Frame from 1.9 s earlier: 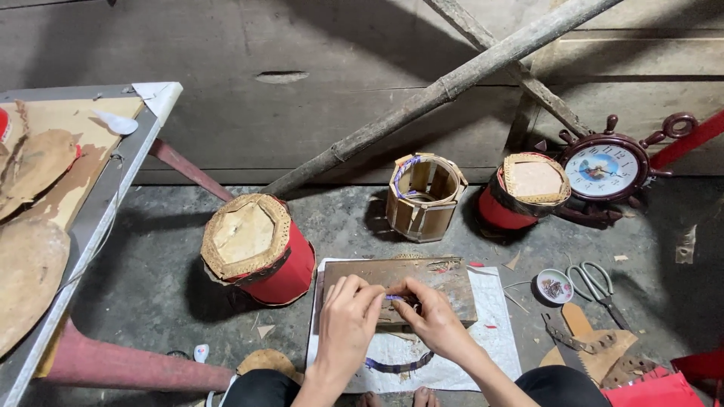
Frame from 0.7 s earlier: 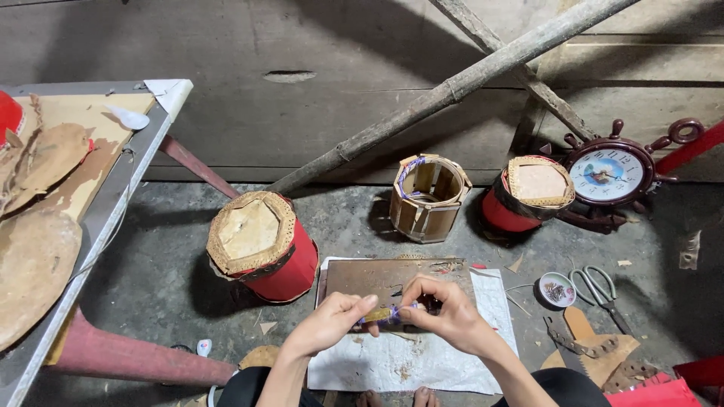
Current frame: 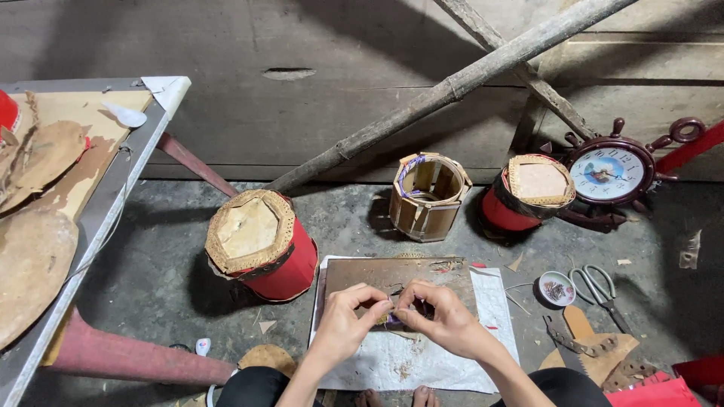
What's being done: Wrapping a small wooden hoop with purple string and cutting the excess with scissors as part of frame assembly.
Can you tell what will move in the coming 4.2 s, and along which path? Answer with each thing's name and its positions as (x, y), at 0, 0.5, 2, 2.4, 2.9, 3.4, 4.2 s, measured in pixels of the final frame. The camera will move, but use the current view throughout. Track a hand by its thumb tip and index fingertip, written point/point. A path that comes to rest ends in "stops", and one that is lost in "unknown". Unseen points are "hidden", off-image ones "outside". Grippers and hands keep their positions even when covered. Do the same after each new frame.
left hand: (391, 303)/(390, 307) (398, 307)/(398, 307) (394, 315)/(397, 316) (392, 315)/(393, 321) (389, 314)/(389, 316) (385, 303)/(384, 311) (375, 292)/(377, 298)

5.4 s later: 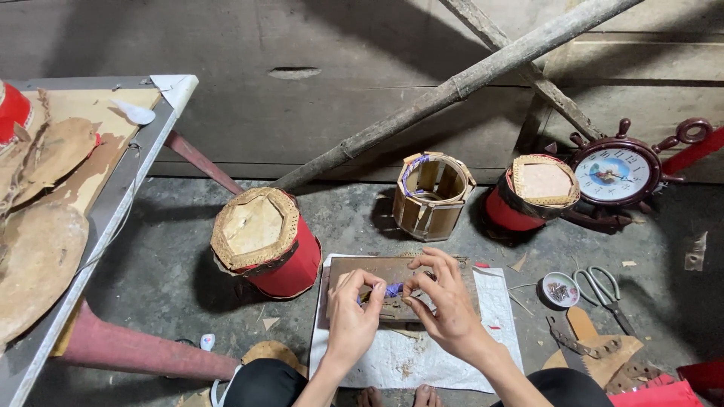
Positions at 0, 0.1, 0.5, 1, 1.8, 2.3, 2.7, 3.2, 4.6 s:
wooden hoop wrapped with purple string: (393, 301) (393, 297) (393, 291) (397, 304) (405, 289) (403, 291) (401, 294) (403, 309) (398, 290)
left hand: (382, 283)/(380, 292) (381, 283)/(379, 290) (376, 280)/(376, 287) (385, 284)/(386, 288) (386, 280)/(385, 280) (389, 280)/(391, 280) (393, 281)/(394, 282) (396, 286)/(395, 284) (390, 285)/(390, 279)
right hand: (405, 296)/(410, 293) (404, 295)/(411, 291) (406, 292)/(411, 288) (404, 291)/(409, 287) (410, 282)/(408, 279) (408, 286)/(407, 283) (417, 289)/(413, 289) (415, 284)/(418, 286) (410, 284)/(413, 276)

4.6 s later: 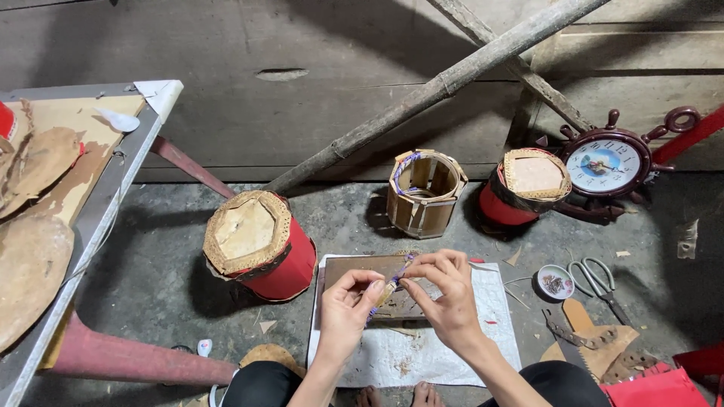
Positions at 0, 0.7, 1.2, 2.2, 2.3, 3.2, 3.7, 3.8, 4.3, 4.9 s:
wooden hoop wrapped with purple string: (390, 289) (391, 293) (381, 290) (384, 306) (383, 311) (383, 314) (383, 311) (386, 304) (393, 302) (389, 307)
right hand: (402, 283)/(404, 274) (402, 284)/(412, 269) (397, 291)/(391, 282) (398, 291)/(396, 285) (399, 291)/(395, 283) (399, 298)/(394, 288) (397, 295)/(394, 285) (397, 297)/(395, 287) (399, 294)/(403, 292) (397, 294)/(397, 289)

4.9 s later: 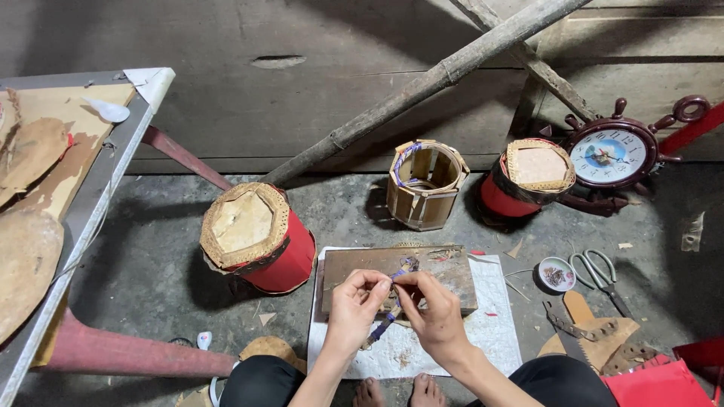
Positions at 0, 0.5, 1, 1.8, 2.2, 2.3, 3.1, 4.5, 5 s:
wooden hoop wrapped with purple string: (389, 302) (387, 307) (385, 293) (374, 312) (355, 331) (360, 328) (349, 330) (345, 322) (340, 321)
left hand: (388, 283)/(389, 282) (380, 280)/(382, 280) (372, 279)/(374, 282) (373, 280)/(377, 285) (347, 272)/(356, 266) (346, 272)/(361, 263) (375, 279)/(380, 271) (382, 279)/(391, 276) (375, 276)/(383, 275)
right hand: (397, 289)/(397, 284) (400, 292)/(397, 274) (409, 289)/(401, 273) (409, 280)/(395, 254) (393, 294)/(388, 286) (397, 291)/(390, 289) (389, 298)/(389, 281) (404, 275)/(397, 275) (404, 280)/(403, 282)

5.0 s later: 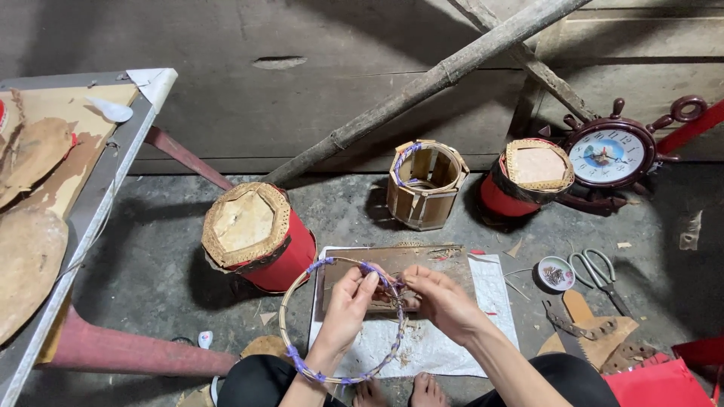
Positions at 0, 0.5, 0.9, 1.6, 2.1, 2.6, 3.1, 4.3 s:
wooden hoop wrapped with purple string: (342, 320) (345, 322) (338, 317) (383, 291) (384, 302) (387, 311) (390, 305) (365, 257)
left hand: (376, 275)/(384, 273) (374, 272)/(385, 271) (369, 267)/(380, 266) (300, 251)/(327, 241) (349, 277)/(353, 261) (358, 275)/(365, 262) (354, 276)/(357, 258) (329, 251)/(328, 239)
right hand: (405, 279)/(404, 281) (407, 284)/(408, 288) (396, 286)/(398, 290) (425, 273)/(416, 274) (402, 280)/(415, 235) (414, 276)/(408, 267) (419, 272)/(412, 265) outside

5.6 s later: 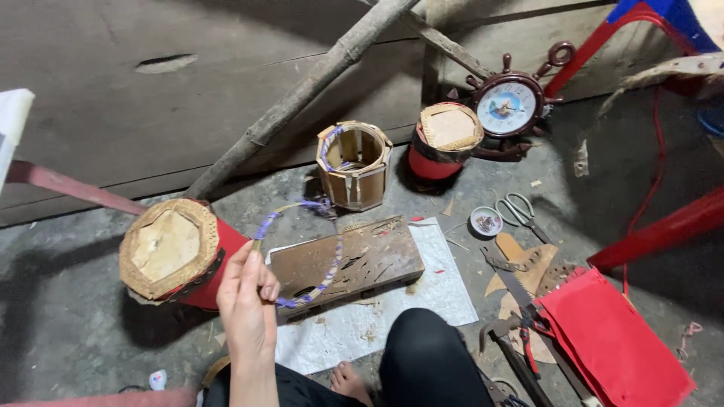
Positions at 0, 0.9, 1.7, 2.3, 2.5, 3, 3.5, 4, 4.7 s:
wooden hoop wrapped with purple string: (296, 253) (280, 282) (305, 275) (314, 276) (313, 276) (317, 284) (333, 272) (317, 262) (257, 245)
large scissors with dark blue handles: hidden (480, 221) (352, 268) (353, 263) (353, 263) (407, 223) (408, 225) (349, 298) (351, 305)
left hand: (254, 257)/(255, 245) (237, 277)/(241, 268) (268, 284)/(271, 275) (287, 282)/(288, 273) (287, 282)/(288, 272) (255, 274)/(268, 268) (270, 272)/(266, 260) (299, 270)/(307, 271) (266, 269)/(263, 260)
right hand: (340, 363)/(337, 372) (477, 245)/(459, 226) (349, 295)/(370, 279) (347, 289)/(374, 289) (348, 290)/(376, 294) (381, 251)/(384, 261) (367, 272)/(390, 266) (343, 316)/(349, 295) (362, 332)/(370, 316)

